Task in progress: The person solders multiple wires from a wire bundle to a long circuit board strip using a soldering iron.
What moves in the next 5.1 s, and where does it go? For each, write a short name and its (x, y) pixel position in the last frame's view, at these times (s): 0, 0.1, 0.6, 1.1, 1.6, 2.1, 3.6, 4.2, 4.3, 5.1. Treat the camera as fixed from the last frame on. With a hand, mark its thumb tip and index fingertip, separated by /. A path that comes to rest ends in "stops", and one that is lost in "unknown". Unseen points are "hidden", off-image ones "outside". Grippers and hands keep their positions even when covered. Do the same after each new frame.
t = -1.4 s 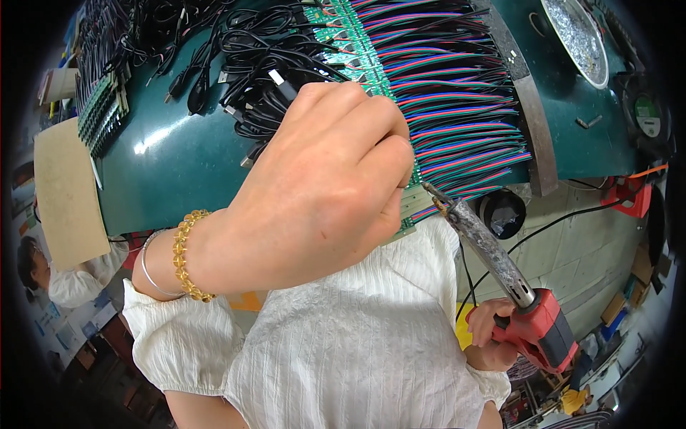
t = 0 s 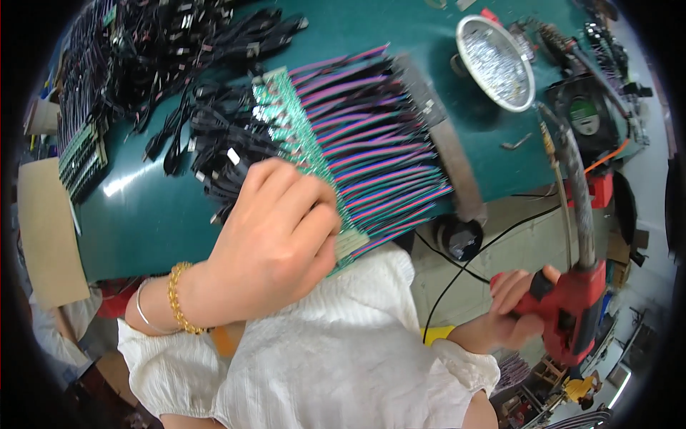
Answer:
red soldering gun: (577, 284) (571, 189) (566, 219) (583, 225) (591, 234) (593, 198) (573, 212) (544, 187) (539, 175) (423, 167)
green circuit board strip with colored wires and black cables: (311, 159) (311, 159) (322, 159) (271, 160) (107, 230) (157, 307) hidden hidden hidden hidden
coiled black USB cable: hidden hidden hidden hidden (174, 143) (174, 143) (174, 143) (184, 119) (192, 156) (224, 181)
left hand: (317, 232)/(326, 227) (316, 233)/(323, 230) (284, 82)/(278, 61) (202, 77)/(197, 66) unknown
right hand: (509, 281)/(506, 268) (544, 233)/(547, 205) (540, 269)/(540, 209) (569, 267)/(555, 214) (568, 267)/(560, 215) (575, 213)/(561, 169) (545, 247)/(544, 199) (496, 244)/(500, 177) (462, 225)/(491, 176) (378, 232)/(391, 195)

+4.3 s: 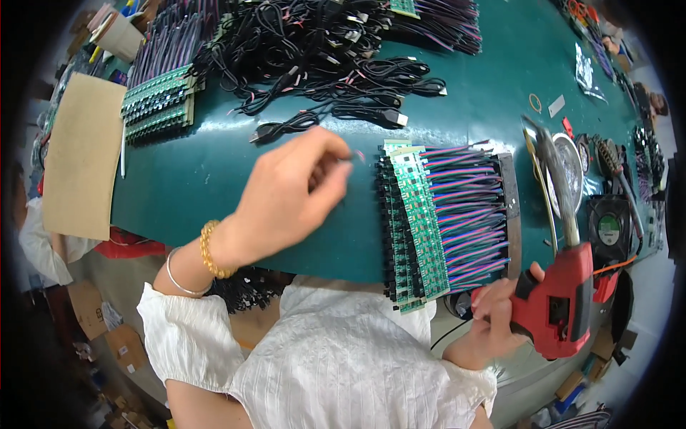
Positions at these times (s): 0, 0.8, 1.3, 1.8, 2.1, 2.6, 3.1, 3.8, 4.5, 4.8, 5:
red soldering gun: (566, 273) (492, 246) (540, 260) (535, 261) (533, 261) (529, 267) (520, 272) (514, 273) (517, 269) stops
coiled black USB cable: (319, 174) (353, 213) hidden hidden hidden (377, 171) (377, 170) (343, 160) (310, 151) stops
left hand: (343, 172)/(340, 160) (399, 279)/(419, 274) (394, 164)/(397, 159) (382, 157)/(393, 148) (370, 164)/(380, 158) (383, 166)/(390, 156) (384, 164)/(389, 158) unknown
right hand: (504, 296)/(533, 265) (443, 286)/(462, 260) (506, 300)/(515, 256) (492, 308)/(503, 261) (490, 308)/(501, 262) (485, 335)/(494, 270) (493, 341)/(482, 276) (491, 336)/(473, 290) (488, 336)/(476, 276) (493, 324)/(478, 267) (500, 314)/(470, 321)

